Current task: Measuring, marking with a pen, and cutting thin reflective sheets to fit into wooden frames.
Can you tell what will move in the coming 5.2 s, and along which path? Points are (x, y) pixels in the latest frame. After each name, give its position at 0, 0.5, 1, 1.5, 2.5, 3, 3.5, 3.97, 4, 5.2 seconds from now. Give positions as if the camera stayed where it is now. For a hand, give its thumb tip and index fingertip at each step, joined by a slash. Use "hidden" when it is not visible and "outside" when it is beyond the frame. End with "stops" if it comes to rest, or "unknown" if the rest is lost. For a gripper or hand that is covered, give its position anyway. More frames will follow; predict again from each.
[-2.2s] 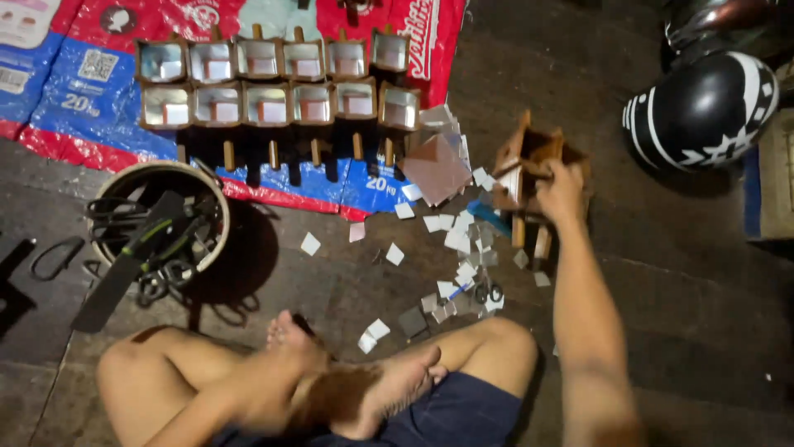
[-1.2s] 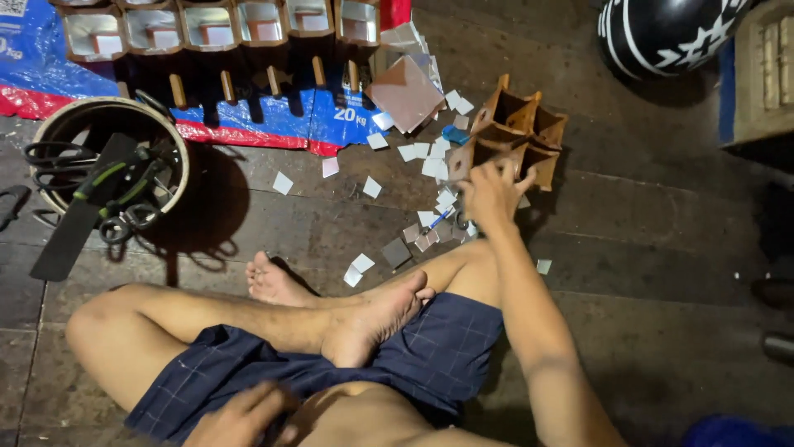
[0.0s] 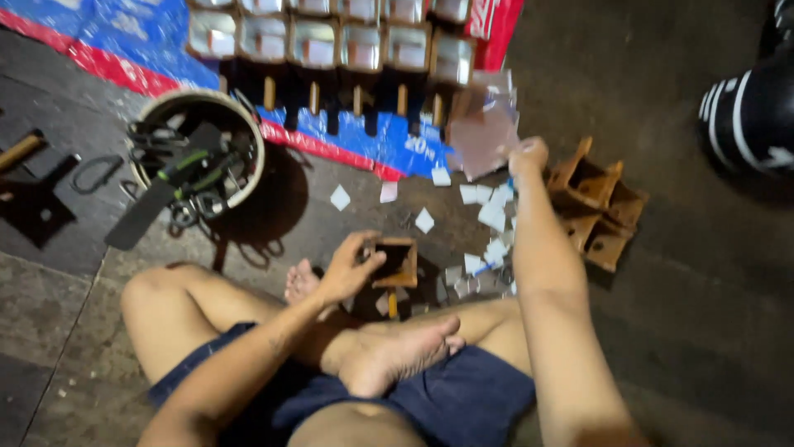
wooden box frame with handle: (395, 263) (391, 264) (389, 288) (390, 278) (391, 261) (387, 262) (387, 261) (388, 260) (388, 259) (376, 260)
pinkish square reflective sheet: (484, 140) (497, 149) (424, 242) (389, 285) (381, 296) (380, 297) stops
blue pen: (485, 268) (485, 268) (485, 268) (479, 275) (422, 268) (423, 267) (425, 265) (425, 263) (425, 264) (401, 270)
left hand: (384, 255)/(379, 235) (384, 260)/(373, 232) (390, 248)/(379, 201) (369, 288)/(364, 254) (365, 274)/(359, 250) (367, 274)/(364, 255) (368, 273)/(366, 257) stops
right hand: (508, 152)/(520, 147) (529, 152)/(538, 152) (461, 212)/(463, 209) (491, 272)/(485, 266) (399, 276)/(411, 266) (407, 276)/(412, 269) (409, 275)/(412, 269) (409, 273)/(412, 267) (410, 273)/(413, 267) (380, 270)/(388, 265)

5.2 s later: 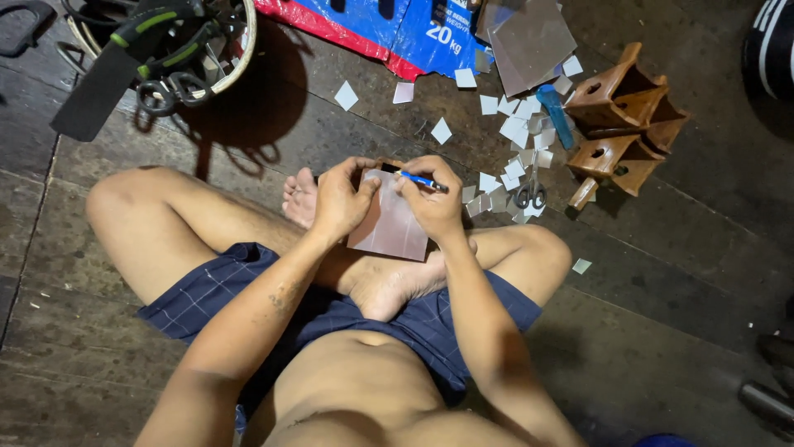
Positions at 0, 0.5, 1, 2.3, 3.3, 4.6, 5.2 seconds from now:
wooden box frame with handle: (390, 168) (402, 172) (392, 170) (388, 168) (391, 168) (406, 172) (404, 171)
blue pen: (422, 181) (455, 184) (416, 191) (406, 192) (411, 190) (453, 201) (464, 196)
right hand: (396, 179)/(406, 174) (432, 174)/(442, 177) (399, 186)/(407, 185) (390, 187)/(401, 189) (394, 184)/(406, 186) (424, 189)/(430, 182) (447, 180)/(449, 175)

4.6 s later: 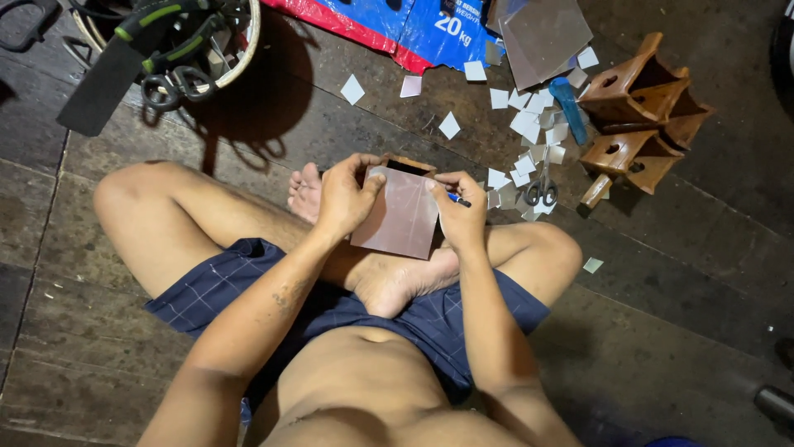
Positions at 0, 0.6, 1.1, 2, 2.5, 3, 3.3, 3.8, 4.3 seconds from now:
wooden box frame with handle: (407, 168) (406, 167) (391, 163) (390, 162) (390, 161) (403, 165) stops
blue pen: (455, 197) (466, 193) (409, 183) (409, 182) (409, 184) (447, 196) stops
right hand: (426, 185)/(432, 178) (449, 176)/(452, 171) (391, 178)/(402, 179) (391, 176)/(402, 180) (391, 178)/(400, 181) (425, 187)/(438, 192) (431, 187)/(442, 192) stops

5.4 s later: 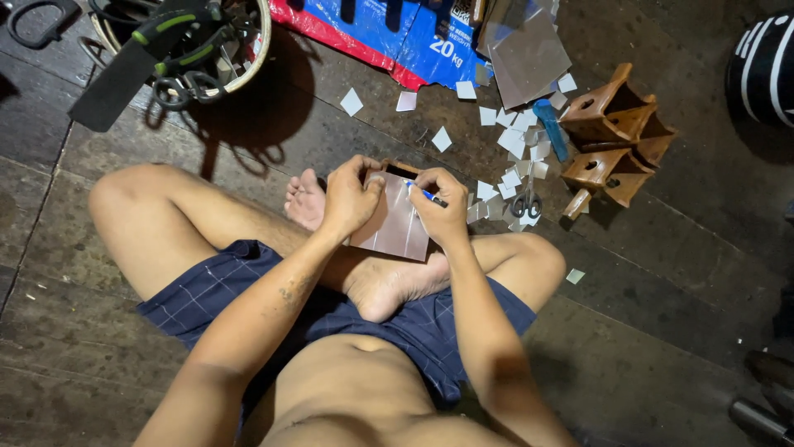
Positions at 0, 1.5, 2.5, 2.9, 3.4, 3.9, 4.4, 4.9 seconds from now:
pinkish square reflective sheet: (391, 216) (432, 208) (392, 221) stops
blue pen: (427, 194) (495, 234) (442, 215) (445, 215) (445, 214) (443, 215) (430, 195) (406, 195)
right hand: (411, 191)/(419, 193) (467, 204)/(482, 191) (419, 203)/(427, 189) (419, 201)/(425, 191) (419, 200)/(425, 191) (422, 202)/(429, 191) (413, 188)/(422, 190) (390, 188)/(399, 192)

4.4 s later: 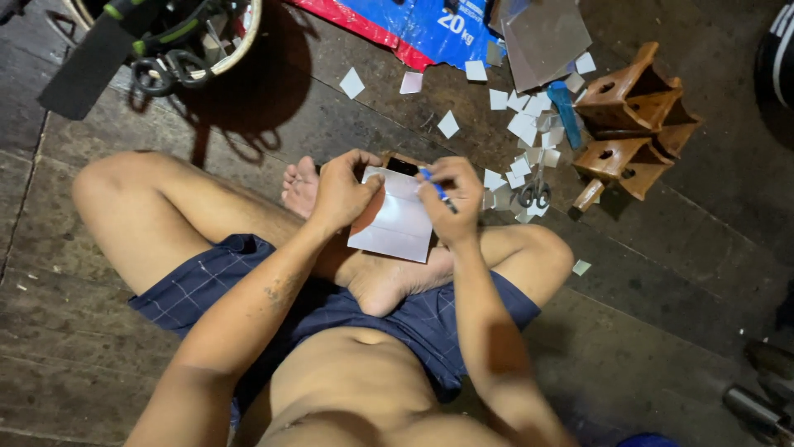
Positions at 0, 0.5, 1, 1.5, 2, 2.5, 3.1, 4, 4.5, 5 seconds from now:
pinkish square reflective sheet: (392, 215) (391, 216) (391, 214) (390, 214) (390, 212) (394, 213) (391, 212) (426, 200) (460, 200) (449, 196)
blue pen: (438, 190) (413, 190) (414, 187) (413, 188) (448, 201) (453, 202) (452, 201) (468, 264) (512, 256) (507, 238)
left hand: (380, 182)/(380, 167) (381, 181)/(381, 166) (379, 180)/(380, 166) (380, 180)/(381, 165) (378, 179)/(379, 165) (380, 177)/(378, 164) (378, 177)/(376, 163) (386, 172)/(382, 157) (403, 164)/(414, 153) (400, 166)/(401, 144)
right hand: (420, 181)/(430, 184) (395, 181)/(406, 186) (394, 180)/(405, 185) (392, 181)/(404, 186) (425, 190)/(437, 196) (433, 193)/(443, 198) (432, 191)/(441, 195) (443, 242)/(448, 218) (487, 219)/(497, 218) (481, 207)/(490, 196)

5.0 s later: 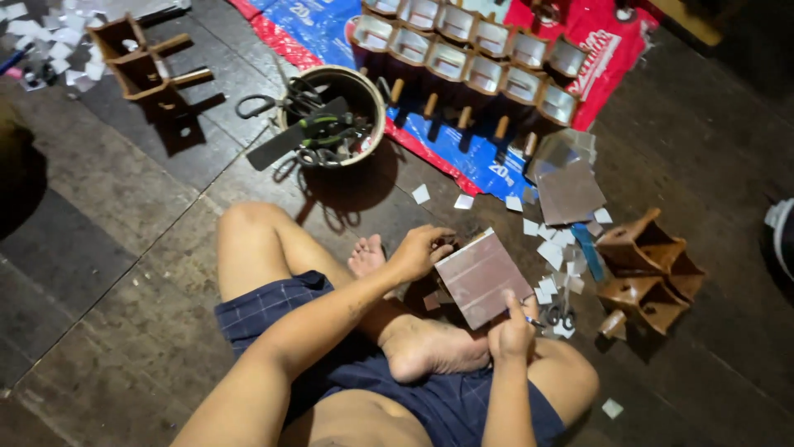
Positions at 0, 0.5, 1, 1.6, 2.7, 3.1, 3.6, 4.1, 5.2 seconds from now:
pinkish square reflective sheet: (484, 278) (455, 287) (442, 292) stops
blue pen: (532, 320) (508, 307) (492, 306) (497, 300) (495, 297) (498, 296) (496, 294) (506, 281) (465, 265)
left hand: (448, 249)/(451, 235) (446, 253)/(449, 232) (429, 258)/(436, 242) (436, 258)/(435, 253) stops
right hand: (510, 290)/(517, 283) (482, 293)/(481, 282) (463, 290)/(481, 267) (470, 281)/(481, 271) (470, 281)/(477, 273) (471, 280)/(477, 272) (471, 278)/(479, 270) (489, 265)/(499, 270) (451, 260)/(457, 261)

